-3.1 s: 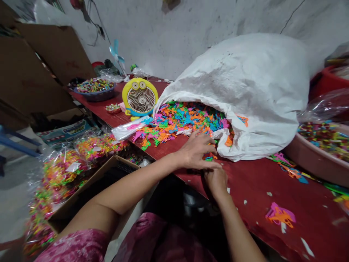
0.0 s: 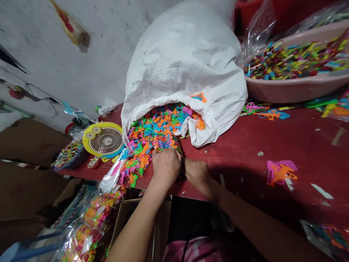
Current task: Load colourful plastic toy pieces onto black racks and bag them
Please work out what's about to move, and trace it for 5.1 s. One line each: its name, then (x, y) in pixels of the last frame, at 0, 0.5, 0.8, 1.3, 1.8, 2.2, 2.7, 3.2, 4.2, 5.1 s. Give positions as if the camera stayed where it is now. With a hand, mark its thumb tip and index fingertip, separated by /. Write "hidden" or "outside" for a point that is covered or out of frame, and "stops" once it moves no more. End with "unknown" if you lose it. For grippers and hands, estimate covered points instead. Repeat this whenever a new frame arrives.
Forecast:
black rack loaded with colourful toy pieces: (169, 147) (168, 148) (167, 147) (162, 156) (166, 155) (173, 152) (169, 150) (172, 164) (172, 164) (172, 161)
bunch of green, blue and orange toy pieces: hidden hidden hidden (184, 173) (199, 162) (193, 172) (202, 166) (197, 190) (190, 185) hidden
left hand: (176, 151)/(173, 158) (174, 151)/(172, 156) (178, 150)/(175, 156) (151, 171)/(154, 167) (182, 190)/(184, 181) (192, 185)/(195, 187) (190, 190)/(184, 178) (175, 201)/(176, 202) (177, 201)/(177, 194) (177, 191)/(173, 191)
right hand: (188, 166)/(187, 166) (186, 168)/(186, 169) (187, 168)/(186, 171) (186, 169)/(187, 168) (191, 166)/(193, 170) (188, 186)/(198, 188) (194, 173)/(196, 166) (192, 193)/(188, 189) (184, 192)/(192, 192) (180, 191)/(185, 191)

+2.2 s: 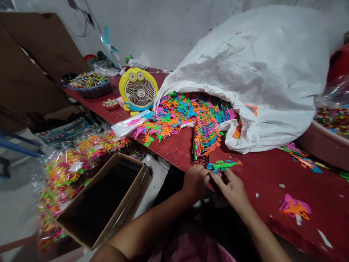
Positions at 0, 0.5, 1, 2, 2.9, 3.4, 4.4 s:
black rack loaded with colourful toy pieces: (206, 140) (205, 135) (207, 149) (208, 148) (208, 146) (208, 145) (214, 143)
bunch of green, blue and orange toy pieces: (222, 166) (233, 166) (220, 181) (211, 174) hidden hidden hidden
left hand: (209, 175)/(209, 178) (206, 178)/(205, 166) (192, 178)/(191, 179) (193, 179)/(194, 174) (202, 171)/(196, 170) (196, 164)/(194, 168) (196, 165)/(196, 163)
right hand: (212, 174)/(216, 180) (222, 167)/(221, 162) (212, 181)/(208, 175) (203, 176)/(206, 180) (199, 173)/(199, 176) (215, 171)/(212, 171) (204, 156)/(197, 149)

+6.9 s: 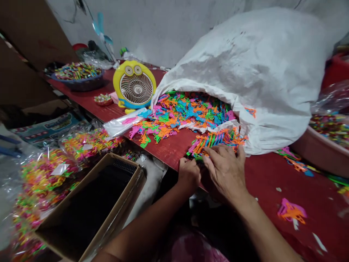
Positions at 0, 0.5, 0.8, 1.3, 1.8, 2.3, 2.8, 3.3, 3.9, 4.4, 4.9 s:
black rack loaded with colourful toy pieces: (216, 143) (214, 147) (217, 148) (217, 148) (216, 148) (224, 149) (224, 147) (225, 145) (223, 143) (219, 144) (244, 165)
left hand: (202, 167)/(204, 168) (203, 177)/(202, 168) (205, 173)/(204, 170) (205, 170)/(203, 176) (205, 170)/(203, 173) (217, 175)/(214, 167) (224, 166)/(217, 166) (221, 166)/(214, 161) (215, 160)/(212, 157) unknown
right hand: (204, 156)/(203, 149) (243, 167)/(249, 153) (218, 173)/(220, 168) (220, 170)/(216, 168) (220, 169)/(215, 168) (211, 175)/(209, 172) (208, 167)/(206, 172) (207, 167)/(209, 168) (204, 164)/(206, 166) (209, 166)/(213, 165) (256, 188)/(251, 184)

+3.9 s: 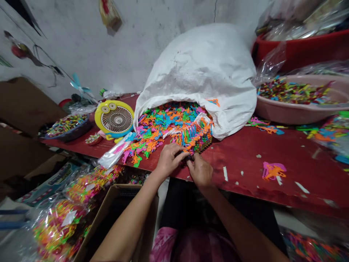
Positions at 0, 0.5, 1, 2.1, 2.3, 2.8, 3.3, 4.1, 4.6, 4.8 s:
black rack loaded with colourful toy pieces: (194, 137) (193, 139) (216, 148) (210, 143) (202, 143) (196, 145) (197, 145) stops
bunch of blue and green toy pieces: hidden hidden outside outside outside outside outside (249, 153) (229, 152) (227, 149)
right hand: (190, 160)/(192, 161) (191, 160)/(196, 158) (232, 163)/(230, 161) (241, 148)/(236, 141) (298, 156)/(295, 150) outside (333, 159)/(334, 158) (232, 158)/(232, 166) (222, 160)/(222, 163) (221, 158)/(220, 158)

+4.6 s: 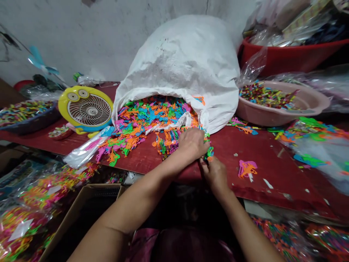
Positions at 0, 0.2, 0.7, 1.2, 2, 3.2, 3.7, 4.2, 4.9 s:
left hand: (207, 142)/(201, 140) (212, 143)/(205, 138) (217, 150)/(210, 147) (216, 147)/(208, 144) (212, 144)/(213, 138) (204, 146)/(210, 138) (204, 146)/(208, 133) (204, 143)/(205, 139) (191, 151)/(196, 146)
right hand: (203, 158)/(202, 161) (202, 157)/(201, 156) (201, 155)/(200, 156) (201, 154)/(202, 153) unknown

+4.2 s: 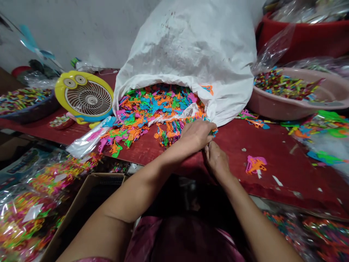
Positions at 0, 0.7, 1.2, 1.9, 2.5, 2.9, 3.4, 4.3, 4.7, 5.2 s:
black rack loaded with colourful toy pieces: (183, 134) (186, 136) (185, 136) (185, 136) (186, 134) (184, 138) (178, 138) (170, 137) (153, 138) (147, 135)
left hand: (212, 137)/(213, 133) (198, 146)/(204, 141) (191, 161)/(194, 154) (195, 164)/(198, 156) (172, 156)/(159, 142) (172, 149)/(158, 132) (187, 166)/(167, 144) (171, 157)/(170, 152) (150, 157)/(153, 154) (138, 148)/(139, 144)
right hand: (206, 146)/(205, 149) (215, 144)/(219, 134) (211, 139)/(208, 129) (211, 139)/(209, 128) (208, 155)/(204, 148) (198, 168)/(192, 159) (191, 179)/(179, 174) (196, 163)/(188, 150) (192, 170)/(184, 163) (191, 171)/(183, 165)

